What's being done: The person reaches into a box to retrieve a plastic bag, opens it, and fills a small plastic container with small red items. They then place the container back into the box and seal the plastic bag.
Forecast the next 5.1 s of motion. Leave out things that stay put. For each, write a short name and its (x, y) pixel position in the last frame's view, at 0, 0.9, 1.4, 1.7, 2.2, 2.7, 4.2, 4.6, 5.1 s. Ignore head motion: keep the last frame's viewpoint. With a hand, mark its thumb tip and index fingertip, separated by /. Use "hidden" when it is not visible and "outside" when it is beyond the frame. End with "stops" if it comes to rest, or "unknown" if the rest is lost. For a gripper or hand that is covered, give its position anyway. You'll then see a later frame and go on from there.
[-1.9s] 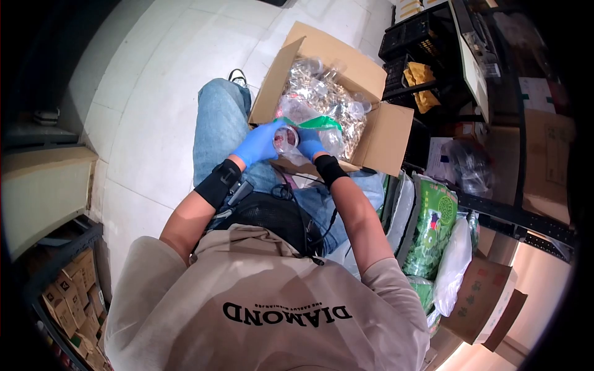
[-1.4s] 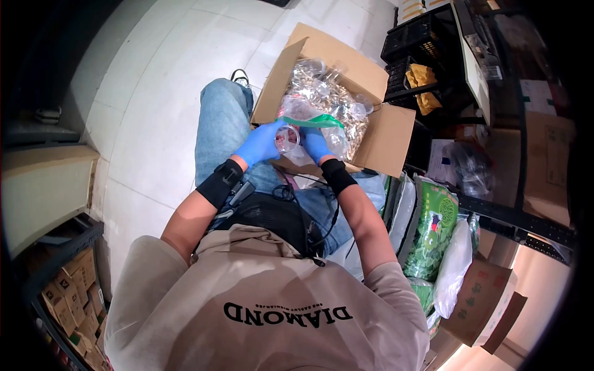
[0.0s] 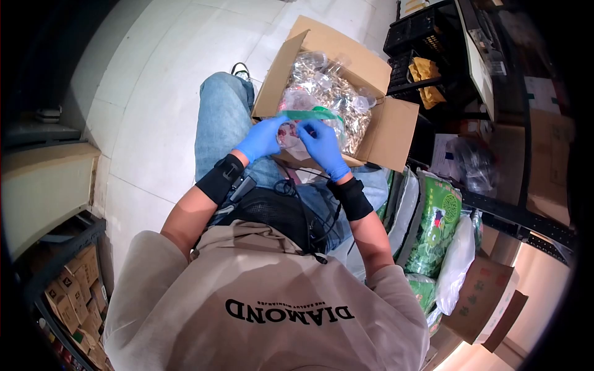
right hand: (298, 131)/(299, 124) (289, 127)/(295, 121) (288, 129)/(289, 122) (289, 134)/(288, 128) (298, 123)/(297, 118) (289, 141)/(288, 122) (300, 130)/(299, 127) (303, 132)/(302, 131) (310, 133)/(309, 129)

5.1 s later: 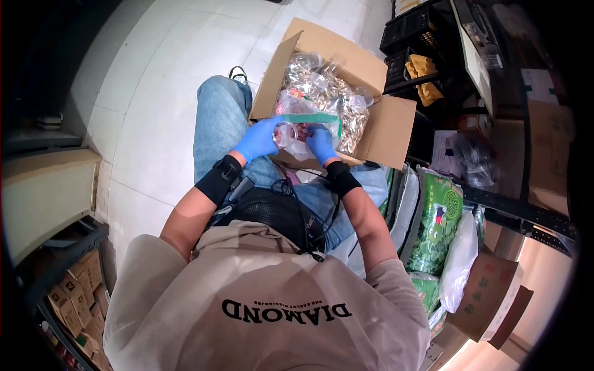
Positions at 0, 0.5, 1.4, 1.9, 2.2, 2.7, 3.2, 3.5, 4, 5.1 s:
clear and green zip bag of red items: (308, 133) (304, 133) (301, 116) (311, 117) (304, 119) (302, 121) (301, 121) (302, 123) (317, 124) (305, 124)
left hand: (279, 145)/(286, 120) (278, 146)/(284, 119) (282, 141)/(283, 114) (287, 136)/(287, 111) (280, 142)/(288, 112) (279, 153)/(293, 117) stops
right hand: (307, 133)/(306, 129) (312, 122)/(308, 123) (302, 89)/(301, 89) (306, 121)/(302, 114) (299, 133)/(298, 127) (300, 132)/(297, 125) (300, 135)/(298, 124) (303, 128)/(306, 121) (298, 133)/(293, 127) (292, 132)/(288, 126)

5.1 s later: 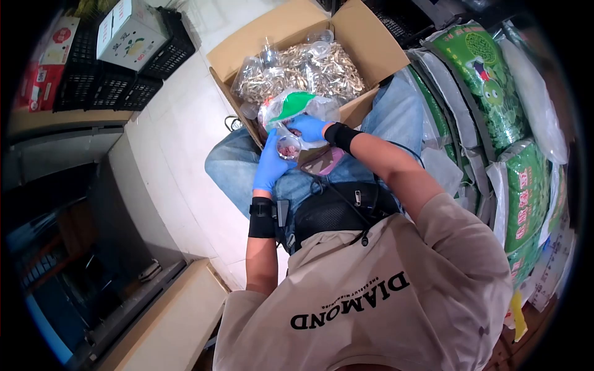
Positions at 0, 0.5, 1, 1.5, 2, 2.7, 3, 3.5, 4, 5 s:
right hand: (296, 129)/(290, 128) (299, 136)/(290, 131) (296, 134)/(291, 133) (297, 129)/(296, 126) (292, 130)/(290, 125) (302, 122)/(297, 121) (301, 135)/(294, 125) (303, 136)/(298, 131) (305, 135)/(300, 129) (306, 135)/(304, 128)

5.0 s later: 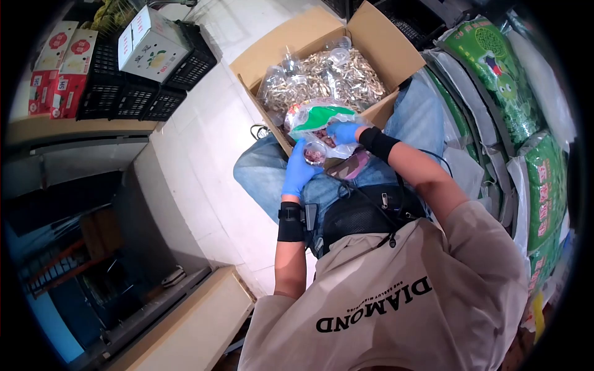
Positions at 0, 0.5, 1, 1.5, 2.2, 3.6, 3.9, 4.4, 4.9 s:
right hand: (331, 140)/(329, 134) (321, 128)/(319, 119) (321, 126)/(319, 126) (323, 131)/(314, 126) (311, 146)/(302, 140) (321, 146)/(307, 146) (337, 133)/(333, 134) (310, 120)/(310, 118) (313, 122)/(310, 118)

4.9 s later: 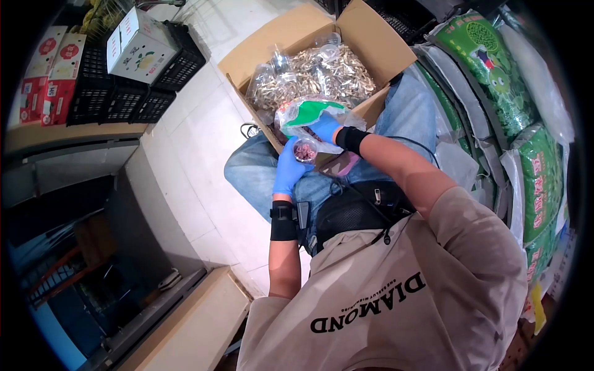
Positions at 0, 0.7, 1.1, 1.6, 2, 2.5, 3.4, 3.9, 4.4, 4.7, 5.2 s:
right hand: (303, 120)/(300, 115) (306, 121)/(304, 117) (312, 125)/(311, 120) (307, 145)/(299, 141) (322, 123)/(315, 122) (314, 128)/(311, 125) (323, 137)/(319, 133) (321, 138)/(316, 132) (320, 143)/(317, 134) (321, 144)/(315, 140) (320, 146)/(314, 144)

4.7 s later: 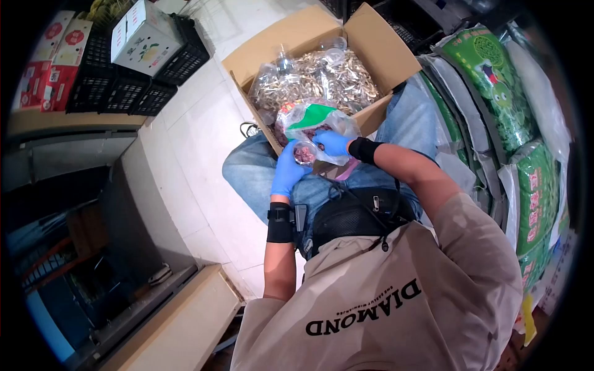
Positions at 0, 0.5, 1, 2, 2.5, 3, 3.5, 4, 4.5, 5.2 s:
right hand: (320, 148)/(315, 143) (320, 150)/(314, 147) (321, 146)/(316, 140) (310, 133)/(305, 134) (306, 151)/(294, 144) (307, 141)/(300, 140) (324, 142)/(323, 141) (324, 143)/(325, 141) (331, 150)/(328, 147) (341, 154)/(335, 152)

